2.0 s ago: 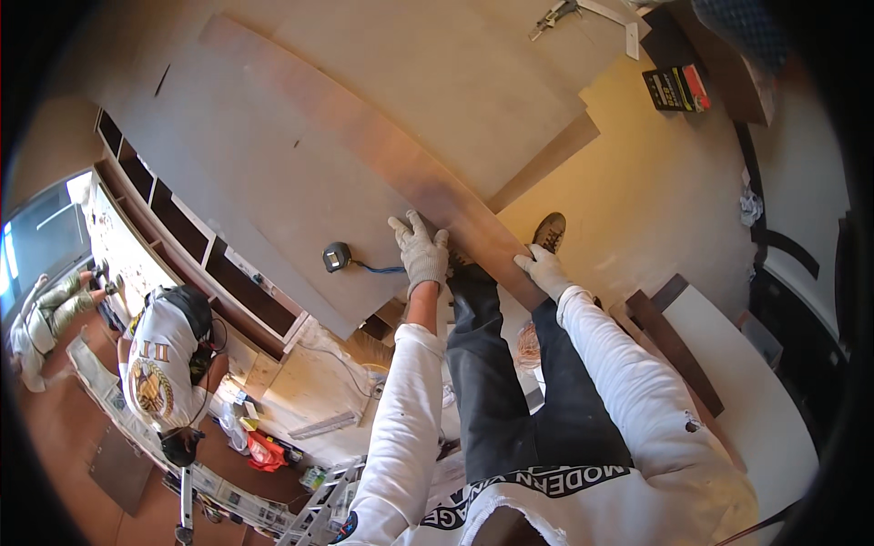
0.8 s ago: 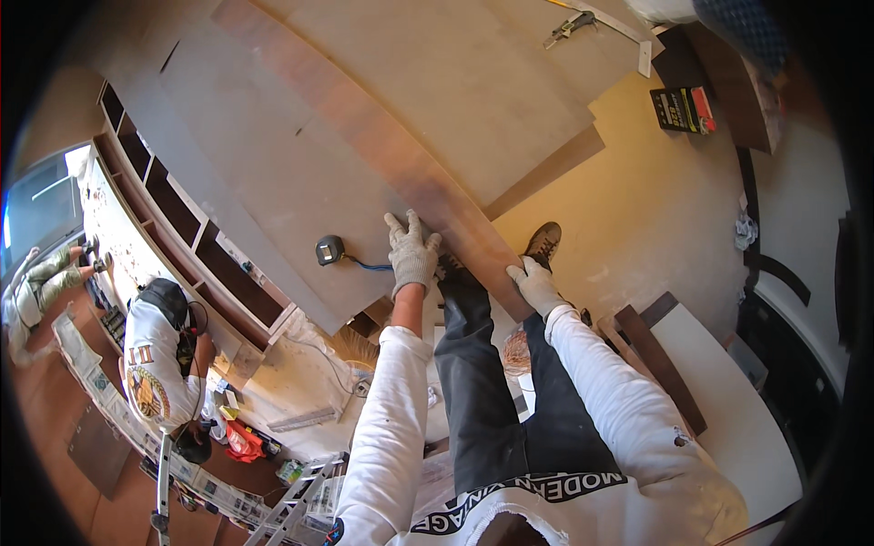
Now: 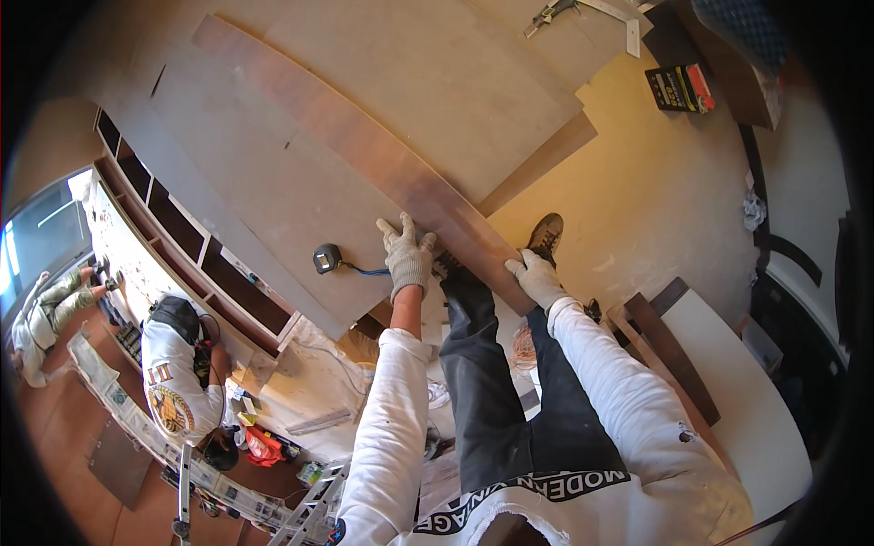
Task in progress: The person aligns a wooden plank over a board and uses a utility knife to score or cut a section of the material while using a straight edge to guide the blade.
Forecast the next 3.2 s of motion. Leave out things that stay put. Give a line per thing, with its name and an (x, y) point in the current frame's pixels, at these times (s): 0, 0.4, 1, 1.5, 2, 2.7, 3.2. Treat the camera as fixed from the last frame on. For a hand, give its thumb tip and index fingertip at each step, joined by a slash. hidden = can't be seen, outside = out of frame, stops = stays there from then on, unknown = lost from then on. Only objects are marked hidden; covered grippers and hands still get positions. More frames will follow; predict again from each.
long reddish-brown wooden plank: (371, 147) (370, 149) (371, 149) (370, 149) (368, 148) (315, 109) (304, 98)
right hand: (508, 262)/(521, 258) (508, 262)/(521, 257) (507, 262)/(521, 254) (505, 263)/(519, 254) (509, 264)/(522, 244) (413, 195)/(402, 169) (416, 198)/(403, 178)

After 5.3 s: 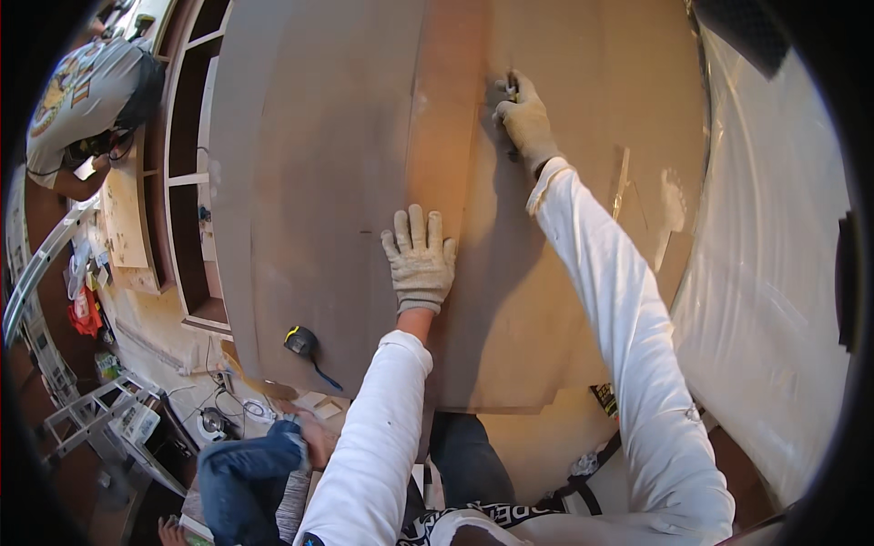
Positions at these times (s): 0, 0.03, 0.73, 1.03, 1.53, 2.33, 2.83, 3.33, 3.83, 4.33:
long reddish-brown wooden plank: (440, 157) (445, 158) (425, 274) (409, 271) (404, 296) (410, 307) (415, 308) (417, 259) (441, 176) (445, 161)
utility knife: (512, 98) (519, 107) (449, 382) (460, 420) (449, 407) (448, 410) (451, 409) (470, 406) (469, 419) (503, 292)
left hand: (451, 248)/(433, 218) (453, 245)/(435, 215) (449, 222)/(432, 191) (432, 234)/(416, 201) (377, 371)/(354, 353) (365, 381)/(353, 368) (367, 375)/(362, 367) (406, 289)/(393, 265) (454, 227)/(447, 203) (459, 238)/(455, 208)
right hand: (504, 107)/(507, 77) (502, 117)/(505, 88) (437, 394)/(446, 362) (459, 408)/(469, 392) (443, 410)/(456, 391) (448, 407)/(455, 389) (451, 410)/(452, 388) (462, 412)/(467, 395) (469, 427)/(469, 411) (497, 286)/(500, 270)

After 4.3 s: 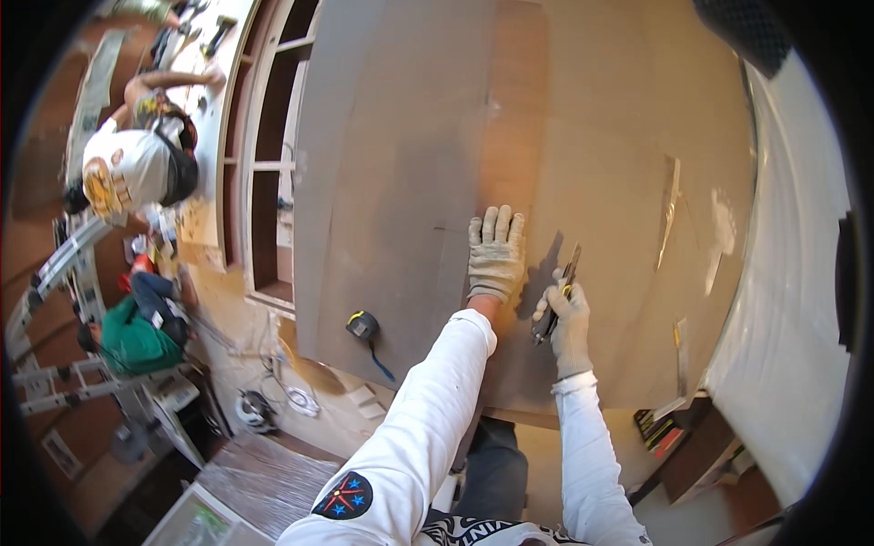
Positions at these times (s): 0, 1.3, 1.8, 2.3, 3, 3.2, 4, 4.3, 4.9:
long reddish-brown wooden plank: (509, 171) (514, 193) (498, 225) (505, 227) (485, 276) (479, 286) (480, 300) stops
utility knife: (557, 298) (521, 316) (632, 337) (646, 330) (538, 427) (491, 448) (496, 438) (494, 461) (480, 457)
large grey-brown laminate sheet: (574, 171) (574, 171) (554, 222) (565, 230) (547, 306) stops
left hand: (519, 244)/(517, 215) (473, 227)/(455, 193) (464, 286)/(439, 266) (479, 288)/(448, 266) (495, 290)/(480, 260) (496, 286)/(479, 255) stops
right hand: (551, 289)/(555, 276) (514, 304)/(523, 307) (631, 328)/(637, 327) (636, 323)/(643, 324) (533, 422)/(537, 415) (486, 443)/(490, 438) (502, 428)/(498, 418) (490, 458)/(492, 445) (474, 460)/(479, 444)

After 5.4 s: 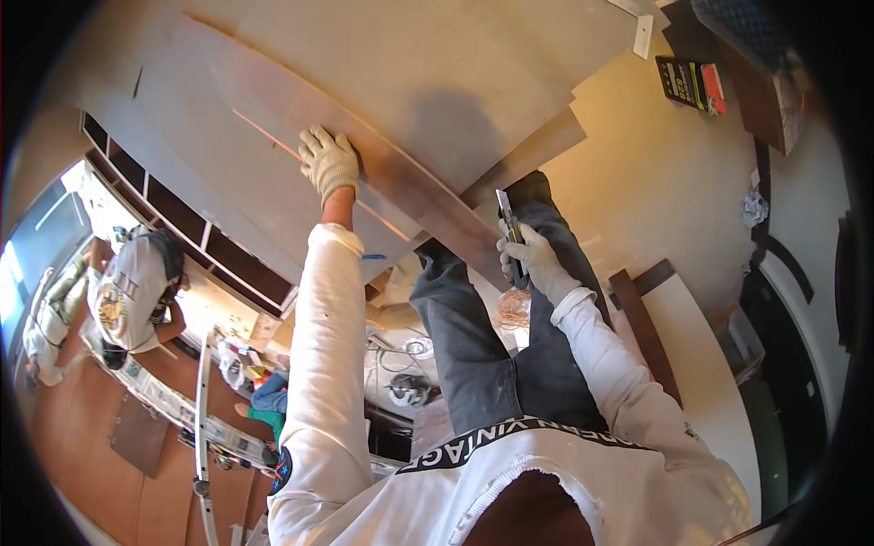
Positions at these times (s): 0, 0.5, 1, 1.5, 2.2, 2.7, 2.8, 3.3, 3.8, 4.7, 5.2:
long reddish-brown wooden plank: (348, 147) (337, 149) (305, 110) (292, 91) (320, 122) (338, 134) (333, 130) (290, 95) stops
utility knife: (512, 239) (524, 222) (520, 224) (386, 148) (501, 244) (509, 282) (498, 265) (309, 90) (282, 61) (405, 152) (508, 241)
left hand: (344, 135)/(316, 127) (458, 218)/(427, 196) (353, 142)/(324, 130) (325, 96)/(301, 92) (313, 94)/(288, 92) (310, 101)/(296, 101) (307, 102)/(291, 101) (335, 101)/(307, 97) (348, 102)/(314, 98) (320, 100)/(297, 95) (317, 103)/(293, 97)
right hand: (504, 244)/(501, 227) (518, 230)/(514, 217) (521, 241)/(515, 230) (381, 171)/(387, 138) (485, 257)/(489, 257) (502, 296)/(504, 292) (496, 279)/(497, 266) (326, 100)/(320, 71) (292, 68)/(291, 55) (417, 170)/(411, 140) (513, 260)/(510, 226)

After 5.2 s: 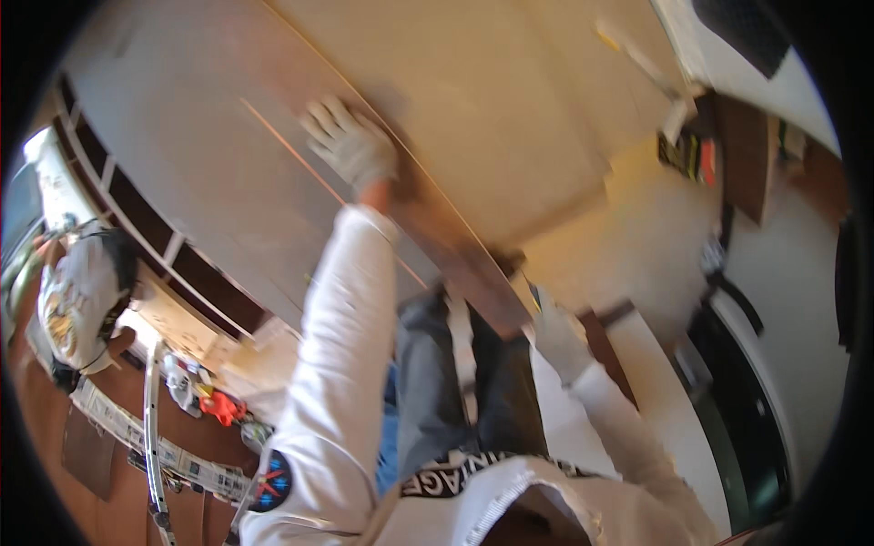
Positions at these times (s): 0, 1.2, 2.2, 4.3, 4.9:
utility knife: (535, 296) (323, 37) (544, 305) (374, 101) (516, 278)
left hand: (361, 111)/(333, 95) (385, 120)/(349, 103) (366, 109)/(339, 95) (376, 115)/(342, 100) (370, 106)/(342, 91)
right hand: (538, 315)/(539, 282) (342, 58)/(338, 40) (542, 326)/(551, 302) (385, 114)/(379, 88) (525, 300)/(522, 269)

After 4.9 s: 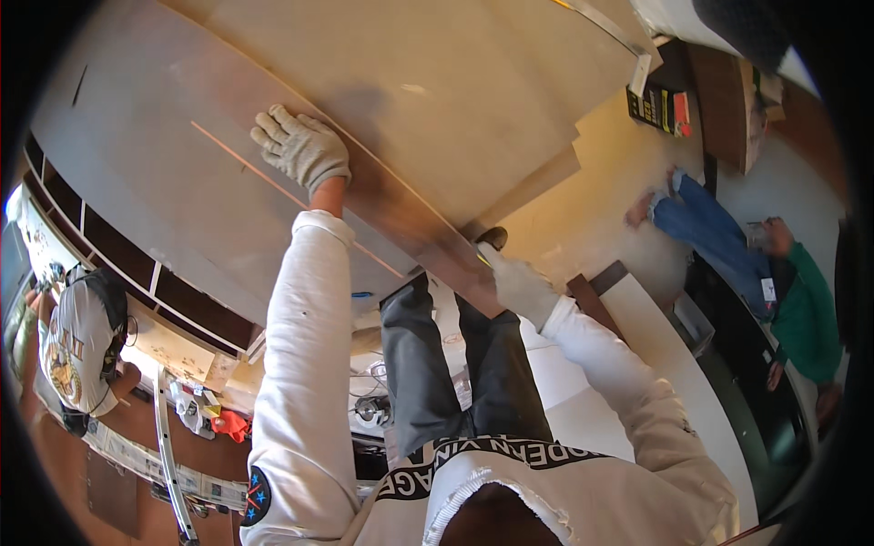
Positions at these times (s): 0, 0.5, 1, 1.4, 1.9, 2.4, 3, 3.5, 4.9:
long reddish-brown wooden plank: (300, 136) (300, 136) (300, 136) (300, 136) (300, 136) (312, 147) (309, 133) (342, 129) (325, 128)
utility knife: (485, 257) (550, 217) (573, 111) (558, 112) (521, 142) (512, 136) (523, 147) (550, 150) (544, 153)
large grey-brown laminate sheet: (369, 85) (369, 85) (369, 85) (377, 101) (385, 103) (378, 103) (369, 87) (406, 89) (390, 84)
left hand: (305, 113)/(276, 105) (287, 136)/(263, 125) (386, 276)/(362, 268) (391, 273)/(372, 256) (394, 270)/(380, 254) (394, 264)/(388, 251) (392, 263)/(395, 260) (428, 261)/(434, 260) (422, 261)/(425, 265)
right hand: (498, 277)/(490, 246) (542, 237)/(543, 236) (559, 124)/(562, 122) (546, 128)/(544, 117) (515, 155)/(514, 145) (508, 157)/(510, 149) (521, 169)/(523, 163) (551, 172)/(556, 169) (546, 174)/(551, 170)

